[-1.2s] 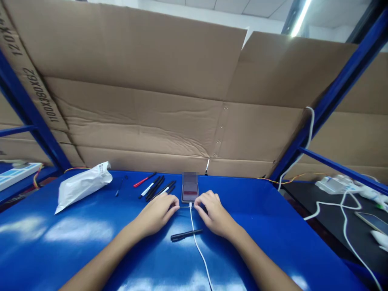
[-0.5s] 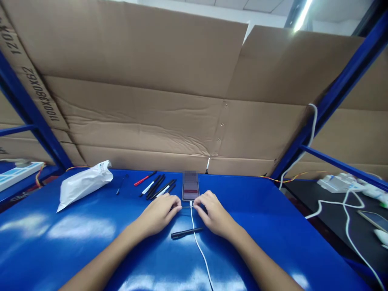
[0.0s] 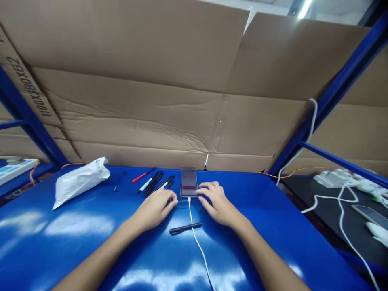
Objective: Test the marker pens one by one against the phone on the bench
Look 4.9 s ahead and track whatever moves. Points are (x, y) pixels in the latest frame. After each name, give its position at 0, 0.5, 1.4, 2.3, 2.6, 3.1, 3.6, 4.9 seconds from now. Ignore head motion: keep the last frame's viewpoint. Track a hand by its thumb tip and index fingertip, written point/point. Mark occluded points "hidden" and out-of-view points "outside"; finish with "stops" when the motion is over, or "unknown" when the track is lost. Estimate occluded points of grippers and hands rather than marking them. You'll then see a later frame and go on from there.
black marker pen: (185, 228) (185, 228) (184, 216) (189, 205) (189, 198) (189, 196) (188, 206) (185, 194)
left hand: (177, 200)/(176, 204) (181, 214)/(181, 212) (182, 219)/(187, 217) (178, 206)/(183, 206) (178, 200)/(183, 201) (177, 199)/(182, 200) (183, 206)/(189, 206) (180, 197)/(184, 201)
right hand: (201, 198)/(195, 194) (211, 198)/(211, 198) (210, 205)/(210, 207) (206, 204)/(203, 205) (205, 198)/(202, 198) (204, 195)/(202, 197) (195, 207)/(192, 203) (199, 194)/(199, 197)

